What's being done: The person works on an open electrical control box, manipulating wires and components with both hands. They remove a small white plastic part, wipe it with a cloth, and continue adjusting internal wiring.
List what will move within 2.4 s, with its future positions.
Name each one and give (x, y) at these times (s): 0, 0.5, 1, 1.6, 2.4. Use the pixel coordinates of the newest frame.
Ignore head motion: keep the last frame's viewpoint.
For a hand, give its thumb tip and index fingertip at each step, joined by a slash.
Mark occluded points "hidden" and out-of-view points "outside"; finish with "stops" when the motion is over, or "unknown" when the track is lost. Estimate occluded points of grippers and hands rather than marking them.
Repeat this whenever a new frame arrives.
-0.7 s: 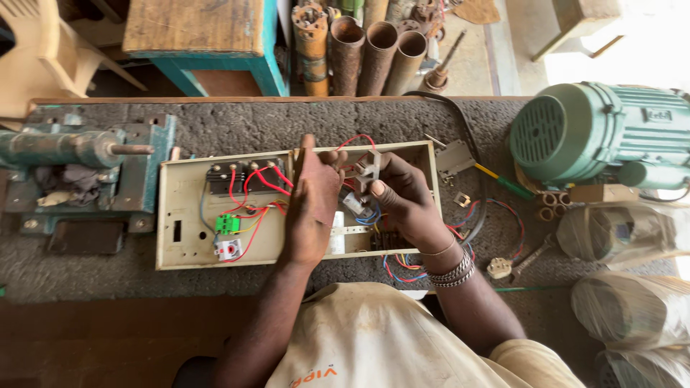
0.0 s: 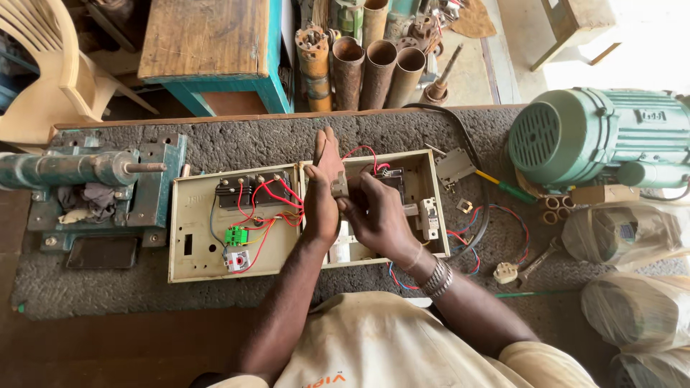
small white plastic component: (341, 186) (345, 177) (359, 159) (356, 156) hidden
left hand: (317, 178)/(328, 138) (312, 171)/(326, 133) (323, 151)/(338, 132) (349, 136)/(369, 125) (352, 130)/(375, 114)
right hand: (348, 186)/(348, 179) (341, 181)/(350, 183) (352, 171)/(359, 168) (368, 157)/(377, 147) (373, 164)/(373, 159)

